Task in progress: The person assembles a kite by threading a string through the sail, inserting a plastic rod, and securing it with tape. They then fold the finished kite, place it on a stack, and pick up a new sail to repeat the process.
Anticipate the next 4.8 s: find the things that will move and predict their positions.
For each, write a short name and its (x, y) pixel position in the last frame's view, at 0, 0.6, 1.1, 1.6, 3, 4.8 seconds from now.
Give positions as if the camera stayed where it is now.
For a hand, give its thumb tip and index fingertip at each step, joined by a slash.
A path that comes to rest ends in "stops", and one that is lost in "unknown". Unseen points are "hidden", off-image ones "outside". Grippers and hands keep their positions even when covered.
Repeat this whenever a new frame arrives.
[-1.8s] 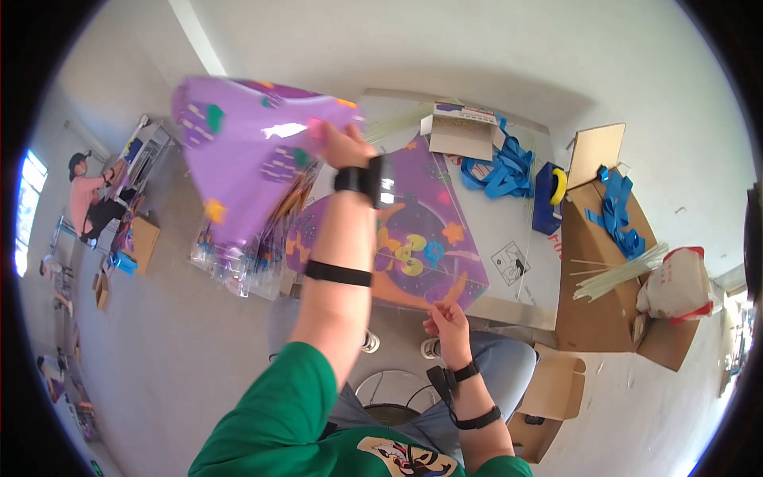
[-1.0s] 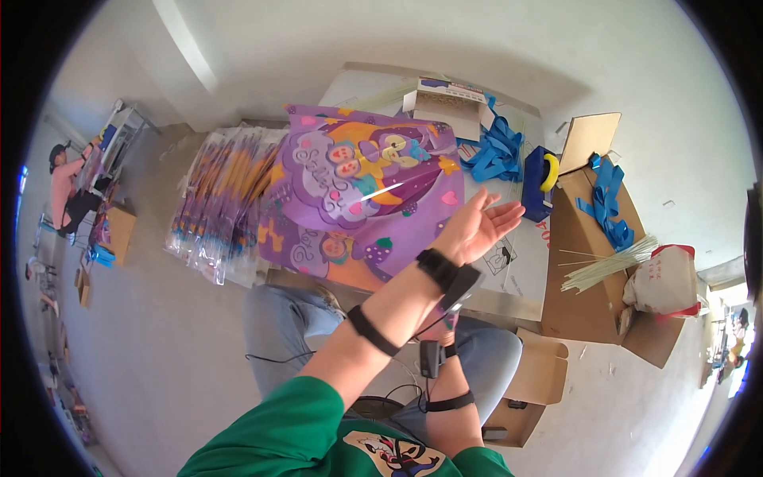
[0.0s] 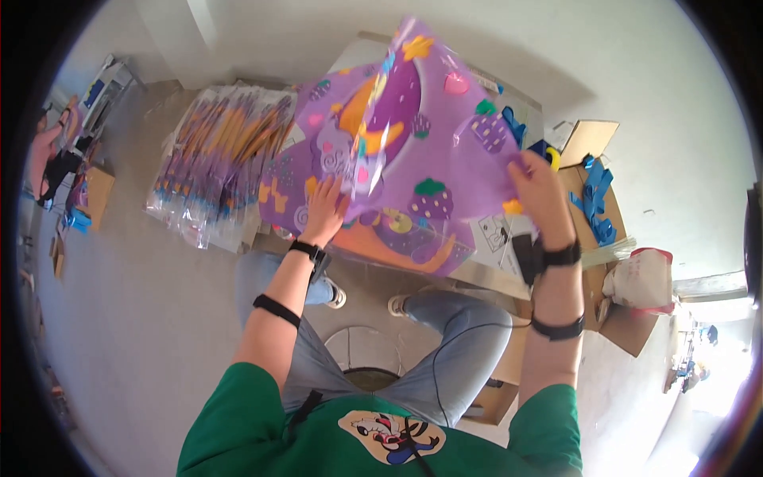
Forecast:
purple cartoon kite sail: (387, 131) (412, 134) (462, 194) stops
purple cartoon kite with rods: (376, 233) (376, 233) (396, 219) (372, 226) (382, 317) (367, 224)
left hand: (347, 198)/(338, 177) (358, 184)/(350, 164) (356, 215)/(346, 191) (307, 230)/(284, 227) (182, 236)/(201, 214) (378, 269)/(378, 274)
right hand: (509, 167)/(511, 171) (526, 171)/(535, 164) (469, 242)/(472, 245) (480, 228)/(484, 223) (517, 321)/(512, 309) (396, 285)/(398, 283)

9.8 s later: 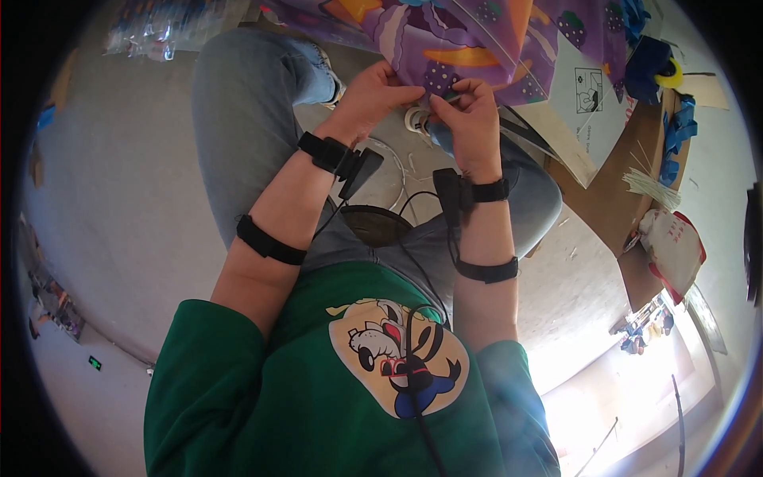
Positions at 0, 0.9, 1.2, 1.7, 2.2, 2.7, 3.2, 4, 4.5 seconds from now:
left hand: (421, 91)/(417, 75) (427, 105)/(431, 77) (428, 106)/(432, 78) (435, 107)/(436, 70) (436, 104)/(438, 79) (432, 88)/(431, 80) (426, 84)/(425, 70) stops

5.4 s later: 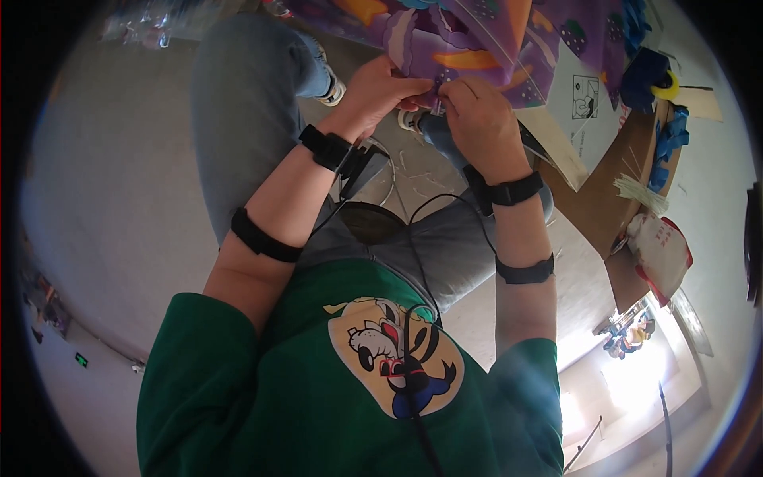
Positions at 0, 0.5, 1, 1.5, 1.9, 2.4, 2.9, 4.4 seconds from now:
right hand: (455, 104)/(451, 94) (447, 100)/(448, 91) (451, 99)/(450, 91) (451, 96)/(446, 89) (450, 95)/(445, 87) (449, 98)/(448, 92) (447, 93)/(444, 86) (444, 93)/(442, 85)

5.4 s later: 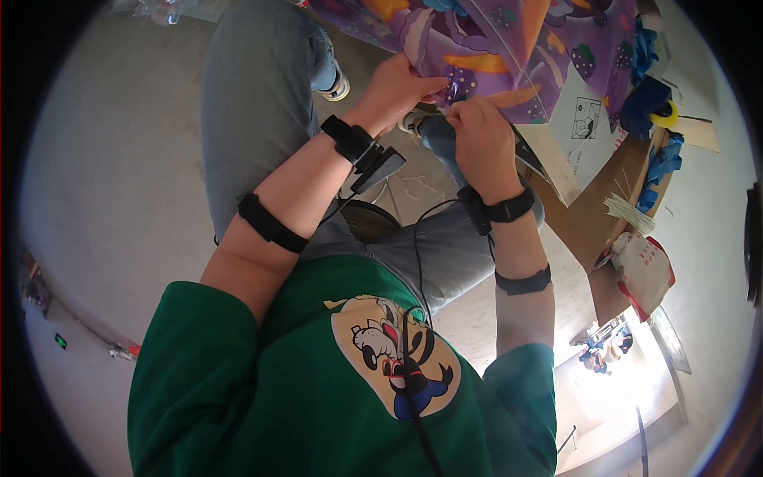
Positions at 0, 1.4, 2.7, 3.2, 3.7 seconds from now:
left hand: (447, 83)/(442, 67) (461, 89)/(456, 80) (446, 101)/(444, 89) stops
right hand: (456, 120)/(459, 118) (461, 128)/(463, 124) (459, 108)/(462, 103) (455, 103)/(457, 99) (454, 101)/(457, 98)

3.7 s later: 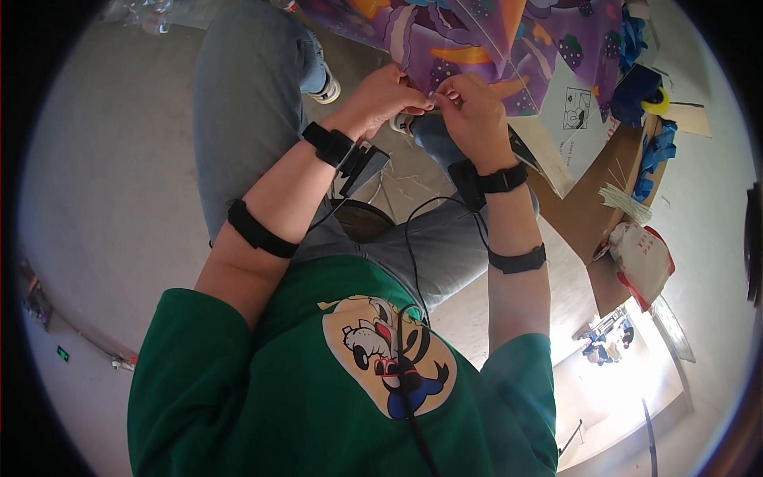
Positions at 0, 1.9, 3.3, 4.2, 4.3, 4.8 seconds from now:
purple cartoon kite with rods: (446, 26) (441, 6) outside outside outside outside
piece of clear tape: hidden hidden hidden hidden (611, 126) (454, 95)
left hand: (429, 98)/(428, 87) (429, 83)/(426, 79) (410, 77)/(401, 80) (421, 71)/(420, 72) (414, 67)/(411, 71) (422, 71)/(421, 77)
right hand: (442, 96)/(445, 93) (442, 89)/(435, 102) (629, 112)/(621, 114) (603, 129)/(601, 132) (611, 130)/(609, 130) (459, 108)/(454, 98)

